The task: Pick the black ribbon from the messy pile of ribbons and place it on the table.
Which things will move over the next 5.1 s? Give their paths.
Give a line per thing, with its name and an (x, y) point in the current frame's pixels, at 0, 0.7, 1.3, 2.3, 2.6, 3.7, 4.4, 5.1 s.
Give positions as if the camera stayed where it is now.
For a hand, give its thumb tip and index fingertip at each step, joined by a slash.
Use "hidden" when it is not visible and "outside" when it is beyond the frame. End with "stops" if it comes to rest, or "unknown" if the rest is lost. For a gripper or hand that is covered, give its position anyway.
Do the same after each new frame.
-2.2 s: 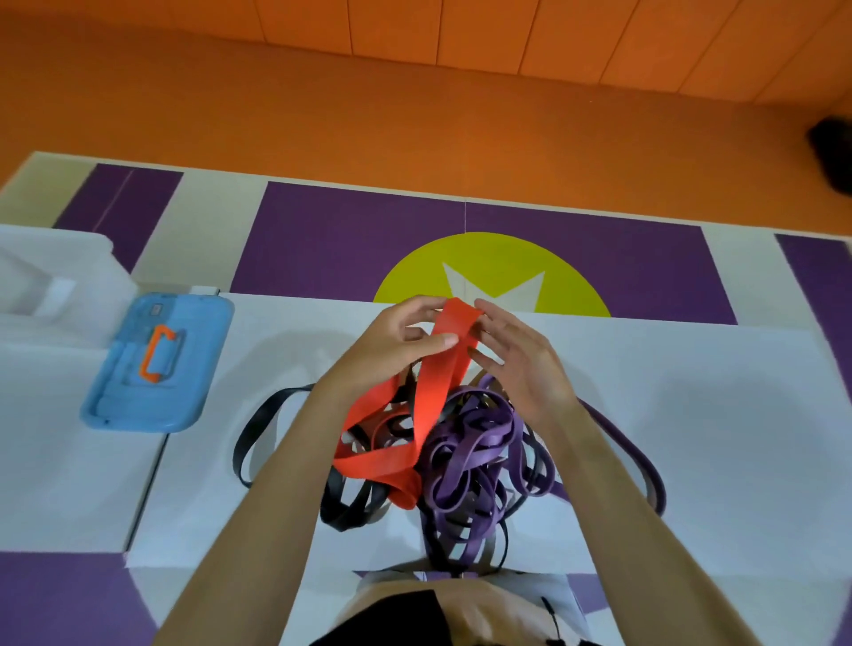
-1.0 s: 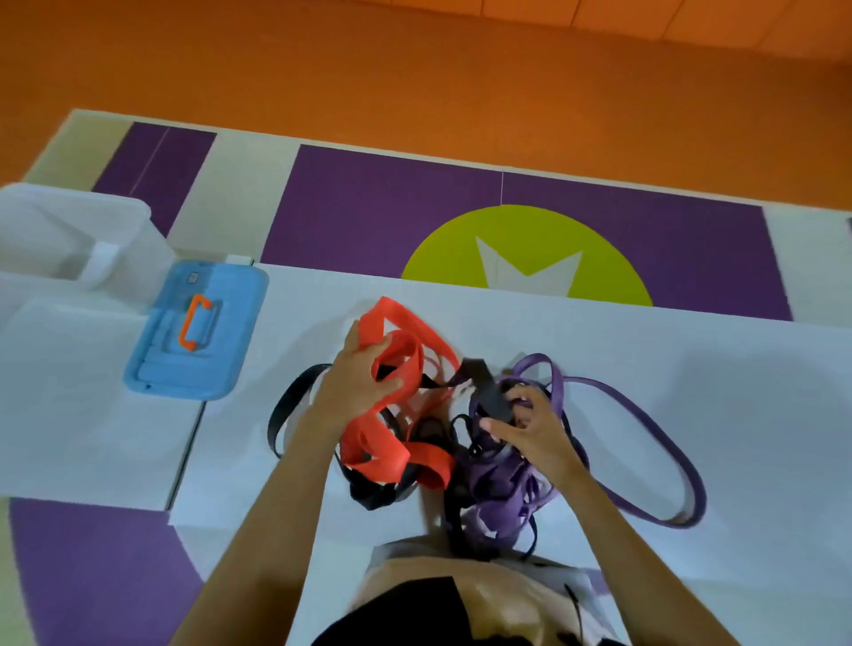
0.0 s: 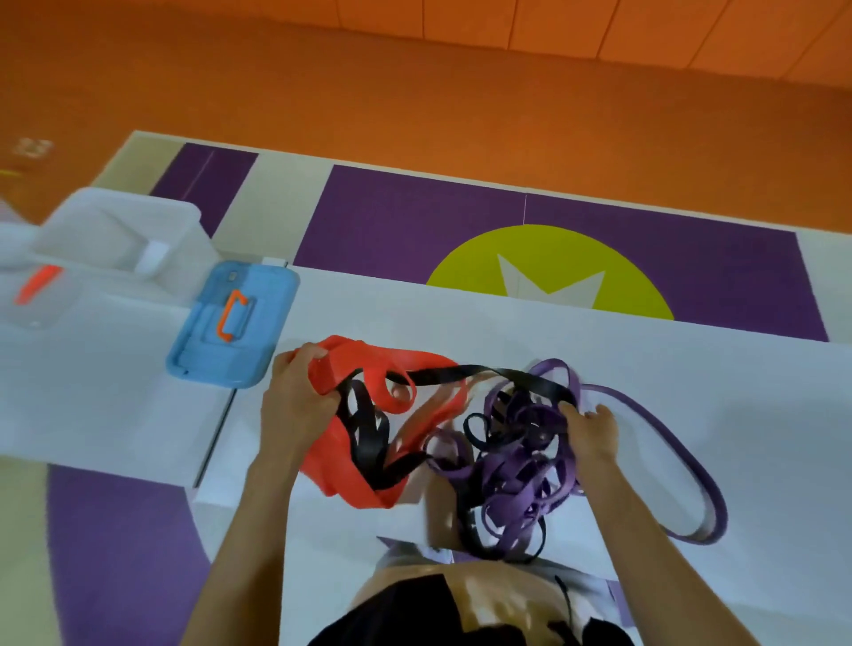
red ribbon: (373, 406) (337, 407) (340, 390) (325, 396) (358, 396) (340, 390) (304, 404) (275, 384)
black ribbon bunch: (433, 413) (414, 408) (462, 406) (427, 397) (501, 386) (484, 391) (476, 390) (516, 420)
left hand: (335, 391)/(331, 359) (317, 395)/(309, 368) (290, 386)/(282, 343) (299, 400)/(291, 360) (309, 396)/(315, 351) (300, 371)/(304, 333) (266, 396)/(253, 358) (242, 371)/(228, 336)
right hand: (560, 405)/(582, 404) (418, 445)/(419, 439) (597, 442)/(590, 428) (434, 384)/(429, 384) (573, 384)/(568, 363) (434, 427)/(436, 347) (439, 425)/(447, 398) (556, 448)/(551, 420)

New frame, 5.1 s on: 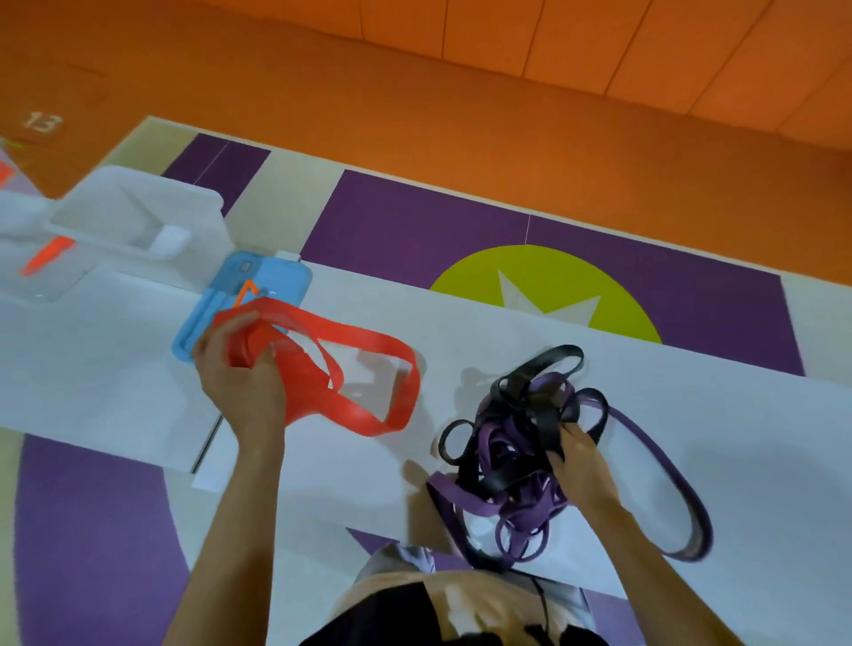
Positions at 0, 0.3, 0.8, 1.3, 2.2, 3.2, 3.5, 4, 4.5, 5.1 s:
red ribbon: (309, 366) (360, 378) (365, 391) (339, 397) stops
black ribbon bunch: (522, 426) (521, 424) (524, 426) (518, 428) (506, 411) (516, 401) (511, 380) (488, 367) (459, 364) (461, 352)
purple ribbon bunch: (522, 480) (517, 477) (526, 471) (537, 481) (541, 474) (525, 474) (518, 460) (515, 460) (521, 463) (529, 452)
left hand: (269, 353)/(259, 318) (349, 370)/(354, 337) (385, 426)/(363, 378) (476, 455)/(472, 425) (484, 456)/(473, 446) (485, 425)/(478, 406) (452, 359)/(444, 343) (447, 378)/(439, 338) (401, 340)/(390, 332) (448, 365)/(451, 322)
right hand: (555, 458)/(552, 431) (548, 471)/(541, 435) (527, 471)/(540, 425) (559, 467)/(562, 425) (581, 470)/(582, 457) (583, 501)/(573, 482) (597, 507)/(582, 491) (539, 420)/(548, 397) (473, 409)/(472, 366) (461, 357)/(441, 353)

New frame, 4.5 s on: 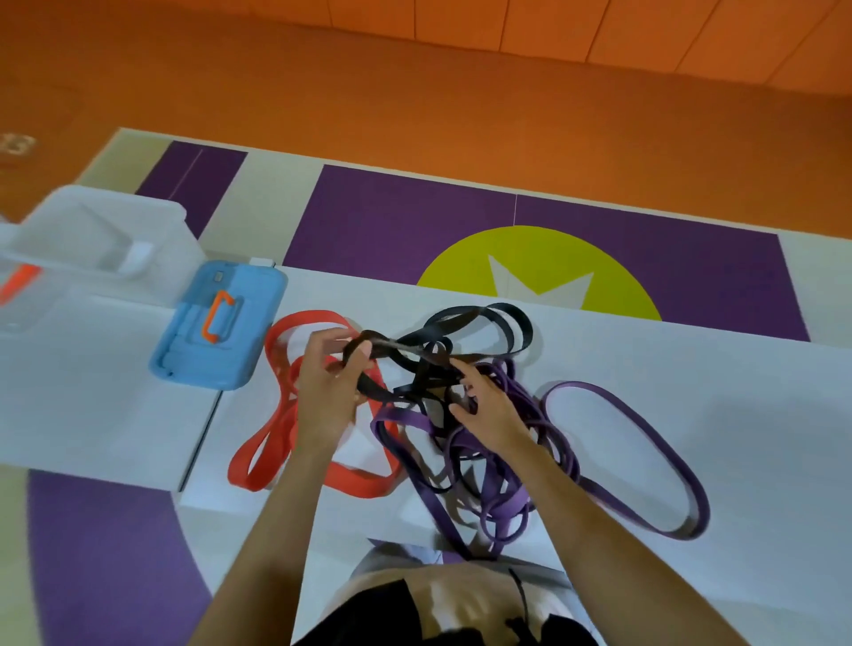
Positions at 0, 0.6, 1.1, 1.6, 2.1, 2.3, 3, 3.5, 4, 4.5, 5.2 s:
black ribbon bunch: (433, 362) (435, 350) (391, 340) (391, 356) (397, 369) (395, 372) (392, 376) (407, 369) (405, 358) (410, 368) (400, 359)
purple ribbon bunch: (499, 459) (508, 448) (517, 443) (520, 443) (534, 452) (530, 452) (543, 453) (542, 452) (543, 447) (556, 454) (547, 453)
left hand: (365, 345)/(354, 337) (424, 363)/(424, 318) (241, 285)/(238, 296) (394, 407)/(394, 384) (406, 415)/(395, 410) (403, 402)/(393, 404) (378, 427)/(386, 390) (422, 426)/(425, 398) (418, 381)/(430, 368) (493, 428)/(522, 420) (400, 406)/(399, 390)
right hand: (454, 405)/(450, 362) (433, 356)/(412, 353) (445, 454)/(451, 430) (504, 459)/(509, 437) (544, 464)/(549, 441) (518, 456)/(536, 436) (453, 441)/(456, 446) (483, 450)/(478, 442) (498, 463)/(490, 453) (479, 444)/(509, 382) (583, 423)/(572, 414)

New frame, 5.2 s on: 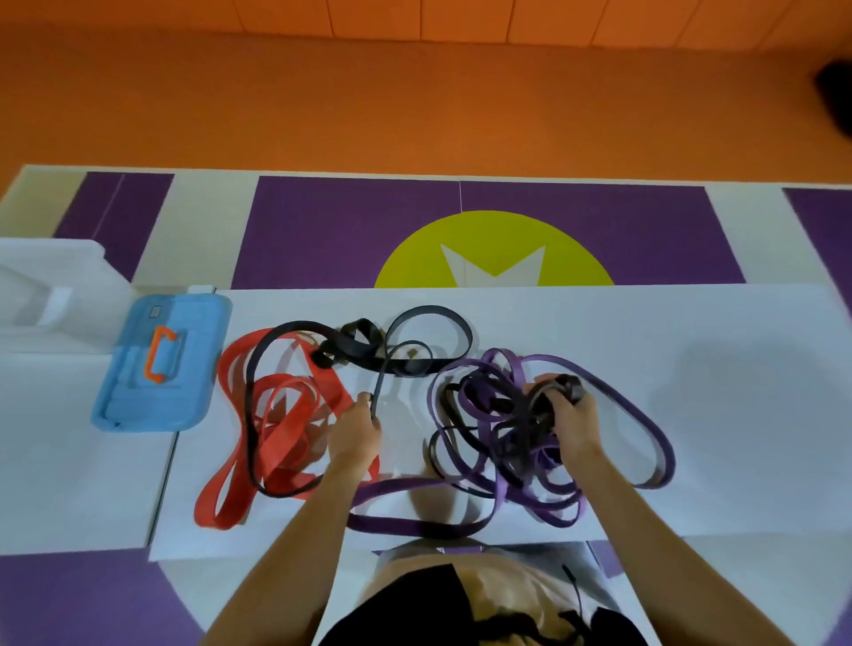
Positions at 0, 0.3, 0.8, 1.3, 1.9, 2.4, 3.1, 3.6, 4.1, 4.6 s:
black ribbon bunch: (359, 366) (351, 369) (347, 374) (367, 363) (369, 370) (383, 375) (362, 377) (364, 380) (369, 366) (355, 371)
left hand: (369, 412)/(366, 397) (270, 400)/(272, 382) (368, 395)/(354, 357) (419, 375)/(419, 365) (492, 417)/(484, 402) (431, 360)/(433, 354) (404, 400)/(393, 384) (440, 439)/(450, 406) (389, 364)/(396, 362) (317, 376)/(288, 334)
right hand: (546, 397)/(534, 391) (503, 428)/(504, 409) (489, 468)/(487, 407) (538, 458)/(542, 418) (529, 465)/(539, 423) (529, 445)/(551, 412) (524, 442)/(540, 426) (532, 456)/(537, 435) (550, 448)/(550, 434) (545, 442)/(537, 425)

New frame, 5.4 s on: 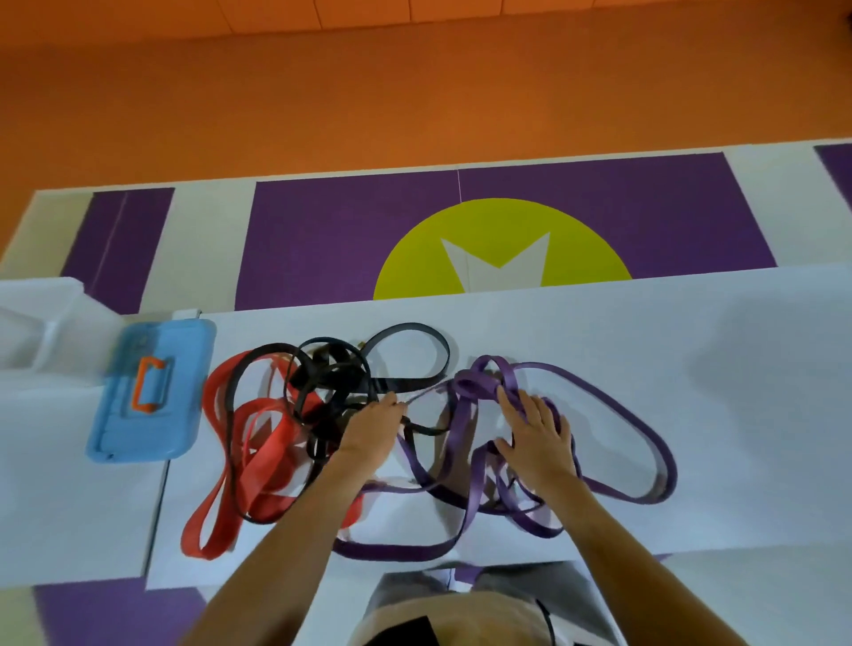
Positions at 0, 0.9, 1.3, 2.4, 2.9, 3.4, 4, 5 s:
black ribbon bunch: (339, 393) (311, 413) (322, 398) (325, 416) (323, 416) (319, 422) (320, 419) (327, 408)
left hand: (388, 420)/(397, 410) (303, 392)/(308, 395) (287, 453)/(287, 440) (418, 502)/(386, 456) (374, 504)/(351, 443) (355, 520)/(366, 489) (334, 481)/(328, 445) (364, 477)/(360, 436)
right hand: (498, 429)/(505, 384) (508, 435)/(512, 392) (462, 447)/(462, 409) (471, 482)/(452, 474) (536, 432)/(525, 406) (423, 468)/(405, 434) (516, 429)/(514, 412) (499, 467)/(488, 443)

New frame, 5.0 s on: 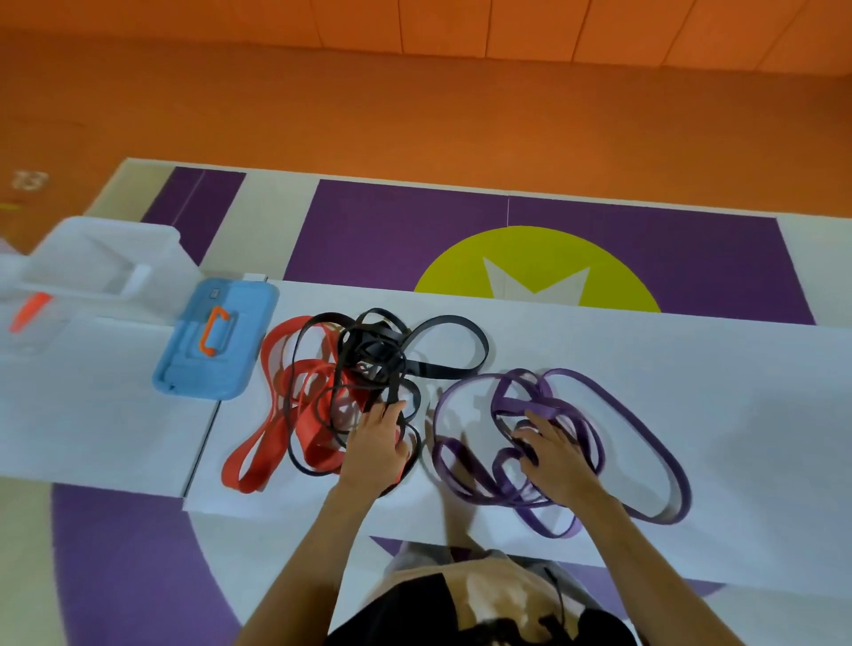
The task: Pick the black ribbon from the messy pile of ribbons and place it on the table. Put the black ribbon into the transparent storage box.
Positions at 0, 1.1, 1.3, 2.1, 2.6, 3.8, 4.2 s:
black ribbon bunch: (375, 373) (380, 370) (378, 371) (367, 381) (334, 407) outside outside
left hand: (399, 441)/(400, 405) (387, 392)/(382, 320) (384, 381)/(391, 314) (366, 379)/(366, 341) (330, 399)/(301, 354) outside outside
right hand: (523, 459)/(515, 436) (485, 436)/(484, 416) (470, 430)/(470, 414) (460, 446)/(458, 421) (420, 420)/(427, 371) outside outside

